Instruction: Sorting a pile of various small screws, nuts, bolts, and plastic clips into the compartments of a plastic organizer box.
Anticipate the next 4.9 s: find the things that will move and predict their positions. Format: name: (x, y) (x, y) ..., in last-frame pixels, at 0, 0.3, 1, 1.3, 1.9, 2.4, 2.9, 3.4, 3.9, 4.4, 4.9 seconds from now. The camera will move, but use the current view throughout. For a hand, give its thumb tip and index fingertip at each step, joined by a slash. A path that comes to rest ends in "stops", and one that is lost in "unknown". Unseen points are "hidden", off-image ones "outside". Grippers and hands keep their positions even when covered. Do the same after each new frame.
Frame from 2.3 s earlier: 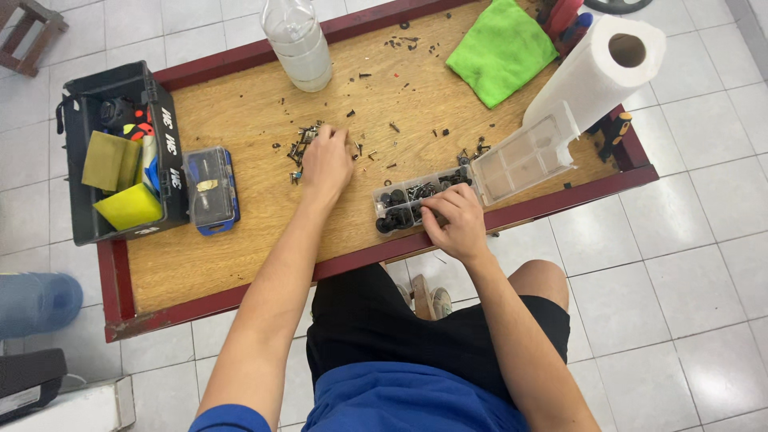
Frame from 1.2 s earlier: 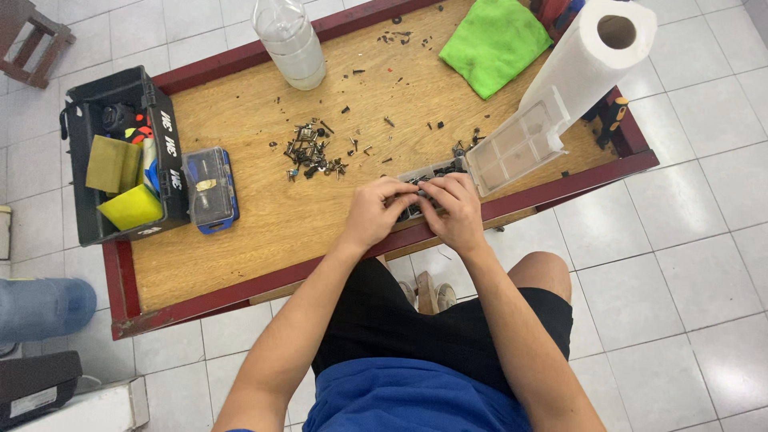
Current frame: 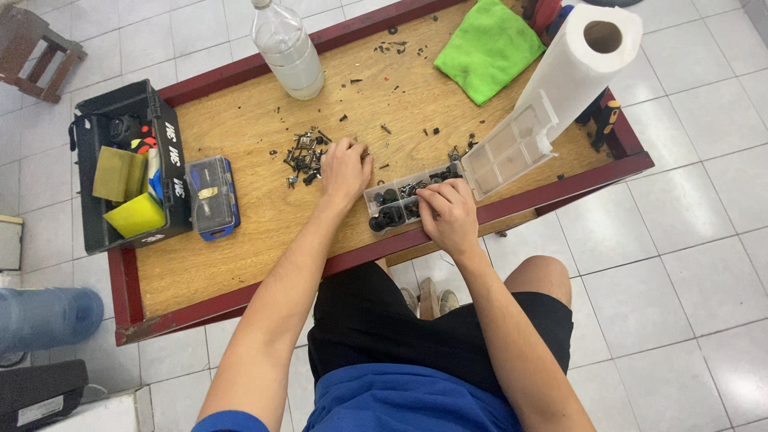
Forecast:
small dark screw: hidden hidden hidden hidden hidden hidden hidden hidden (367, 148) (380, 172) (405, 183)
left hand: (372, 157)/(368, 151) (370, 151)/(371, 148) (403, 180)/(404, 176) (395, 171)/(400, 166) (347, 160)/(345, 150) (346, 162)/(346, 160) (357, 164)/(355, 162) (342, 148)/(337, 148) (367, 150)/(365, 150) (381, 178)/(381, 172) (366, 165)/(365, 162)
right hand: (421, 194)/(416, 193) (422, 192)/(417, 191) (422, 193)/(417, 191) (420, 191)/(416, 189) (403, 175)/(396, 172) (353, 149)/(354, 145) (374, 148)/(374, 146) (353, 161)/(353, 160) (407, 180)/(400, 176) (383, 174)/(375, 170) (406, 185)/(403, 177)

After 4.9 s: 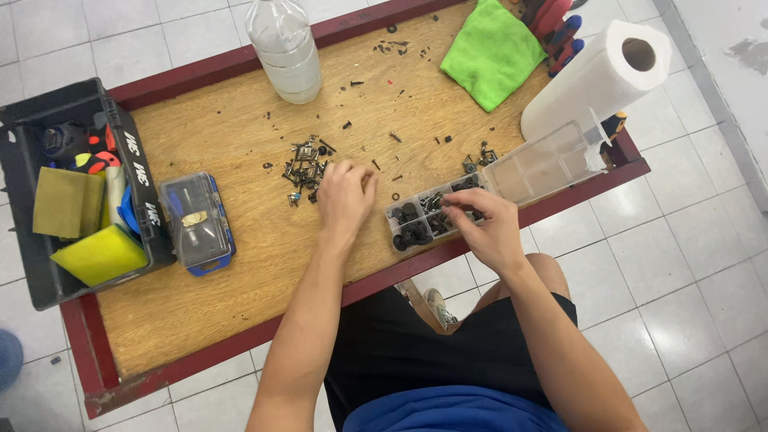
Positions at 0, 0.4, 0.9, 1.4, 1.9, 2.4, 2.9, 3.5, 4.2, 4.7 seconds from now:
left hand: (377, 179)/(374, 176) (381, 180)/(372, 163) (406, 181)/(408, 169) (423, 199)/(429, 183) (379, 169)/(377, 156) (377, 181)/(373, 172) (377, 173)/(381, 170) (375, 181)/(375, 178) (407, 198)/(406, 191) (407, 204)/(410, 199)
right hand: (443, 207)/(441, 198) (449, 225)/(441, 218) (442, 222)/(437, 213) (426, 206)/(427, 196) (442, 216)/(442, 218) (452, 210)/(453, 213) (453, 210)/(453, 212) (455, 212)/(456, 215) (437, 213)/(438, 204) (421, 205)/(418, 204)

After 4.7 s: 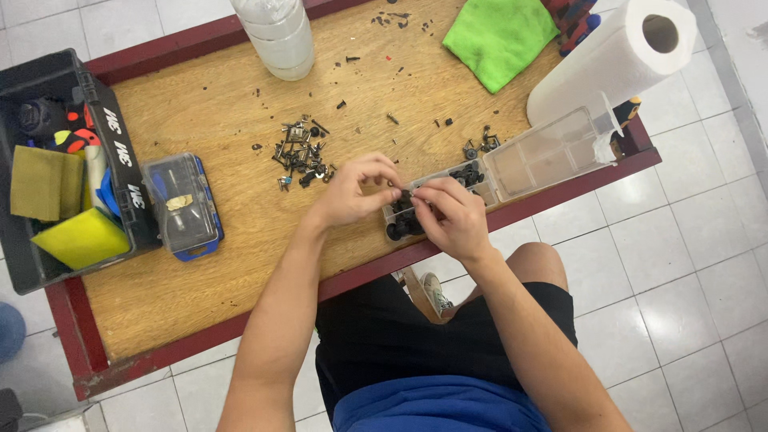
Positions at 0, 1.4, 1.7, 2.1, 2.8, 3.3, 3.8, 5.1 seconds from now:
small silver screw: (404, 190) (411, 190) (411, 191) (426, 187) hidden hidden hidden hidden
left hand: (400, 194)/(403, 189) (410, 190)/(411, 188) (412, 195)/(411, 189) (399, 179)/(400, 173) (366, 155)/(364, 156) (367, 160)/(364, 160) (368, 160)/(366, 160) (359, 149)/(357, 150)
right hand: (414, 196)/(411, 195) (417, 196)/(411, 192) (414, 195)/(411, 191) (426, 186)/(426, 184) (396, 140)/(396, 135) (390, 146)/(391, 141) (389, 166)/(383, 158) (379, 124)/(376, 116)

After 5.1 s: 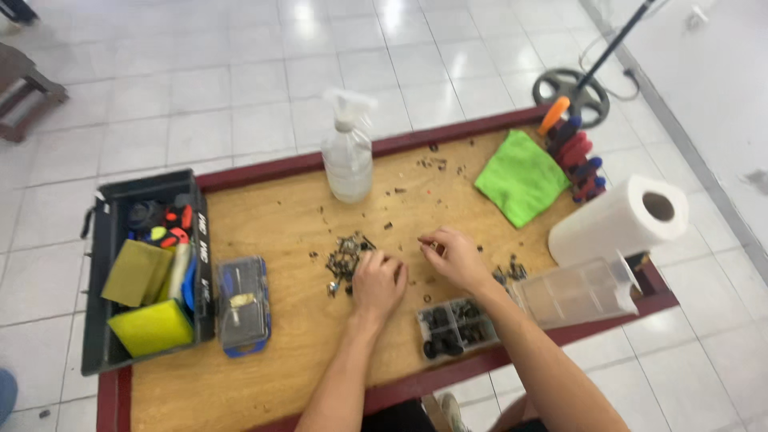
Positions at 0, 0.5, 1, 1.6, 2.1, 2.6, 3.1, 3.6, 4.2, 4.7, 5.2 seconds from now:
black screw: (400, 190) (395, 193) (418, 237) (446, 281) (453, 300) (492, 310) (512, 299) (499, 288) hidden hidden hidden
left hand: (403, 267)/(400, 267) (403, 261)/(396, 265) (411, 256)/(395, 228) (444, 294)/(443, 284) (447, 303)/(450, 301) (429, 278)/(431, 274) (432, 276)/(435, 273) (431, 275)/(433, 271) (386, 254)/(386, 250) (389, 303)/(382, 299) (375, 299)/(373, 297)
right hand: (423, 248)/(421, 241) (395, 196)/(398, 193) (420, 242)/(417, 240) (451, 285)/(446, 278) (461, 305)/(458, 300) (495, 316)/(491, 310) (515, 305)/(510, 297) (507, 296)/(496, 290) (461, 318)/(453, 314) (469, 332)/(461, 332) (469, 369)/(461, 370)

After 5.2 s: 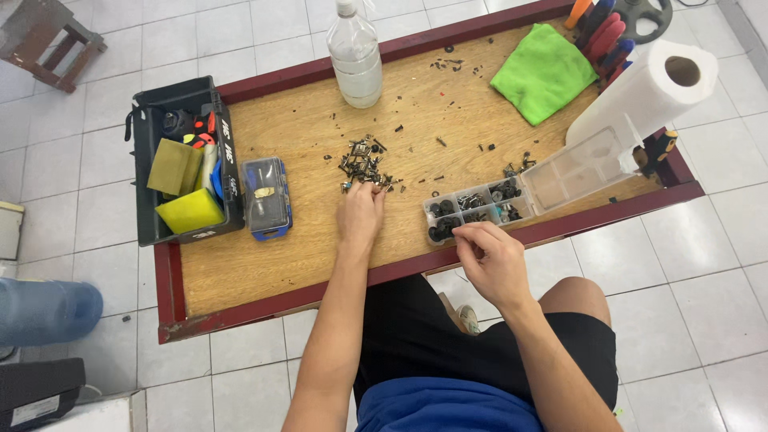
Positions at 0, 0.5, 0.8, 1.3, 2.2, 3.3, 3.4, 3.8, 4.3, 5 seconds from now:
small metal bolt: hidden hidden hidden (399, 188) (409, 178) (486, 185) (485, 192) (486, 210) hidden hidden
left hand: (383, 196)/(381, 195) (387, 196)/(387, 196) (388, 193)/(387, 193) (401, 193)/(400, 190) (413, 179)/(415, 180) (412, 188)/(408, 188) (415, 189)/(409, 186) (413, 191)/(408, 182) (420, 185)/(420, 170) (416, 179)/(414, 168)
right hand: (461, 236)/(452, 236) (511, 252)/(503, 246) (559, 260)/(555, 255) (563, 222)/(552, 218) (416, 182)/(415, 179) (491, 188)/(485, 184) (490, 196)/(487, 189) (496, 214)/(493, 212) (478, 200)/(476, 192) (429, 195)/(424, 186)

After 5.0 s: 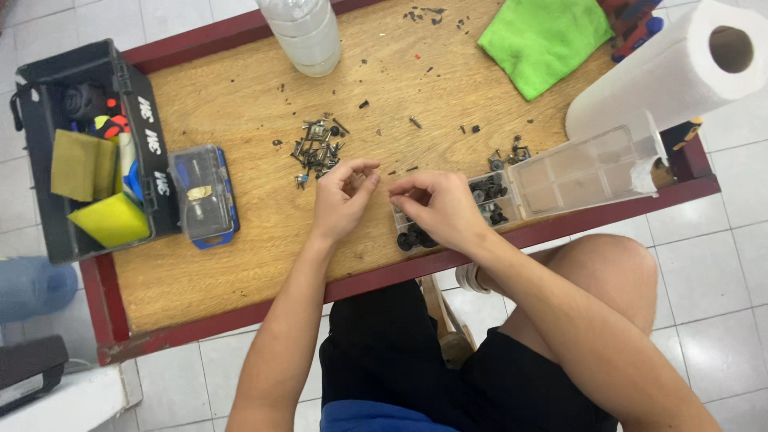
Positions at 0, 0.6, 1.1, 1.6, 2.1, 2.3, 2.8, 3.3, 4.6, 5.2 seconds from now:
short metal screw: hidden (283, 251) (326, 228) (420, 244) (454, 215) (459, 218) (449, 219) hidden hidden hidden
small silver screw: hidden hidden hidden hidden hidden hidden hidden (354, 176) (403, 208) (461, 190)
left hand: (382, 178)/(378, 164) (232, 252)/(231, 247) (330, 231)/(331, 225) (426, 249)/(420, 237) (451, 214)/(451, 208) (417, 204)/(413, 200) (370, 193)/(367, 182) (361, 184)/(357, 176) (406, 210)/(401, 193) (391, 194)/(395, 188)
right hand: (395, 202)/(388, 193) (393, 209)/(383, 201) (401, 226)/(389, 222) (428, 253)/(424, 246) (462, 219)/(456, 213) (465, 222)/(462, 219) (458, 226)/(455, 222) (463, 226)/(458, 222) (415, 215)/(409, 213) (469, 193)/(462, 185)

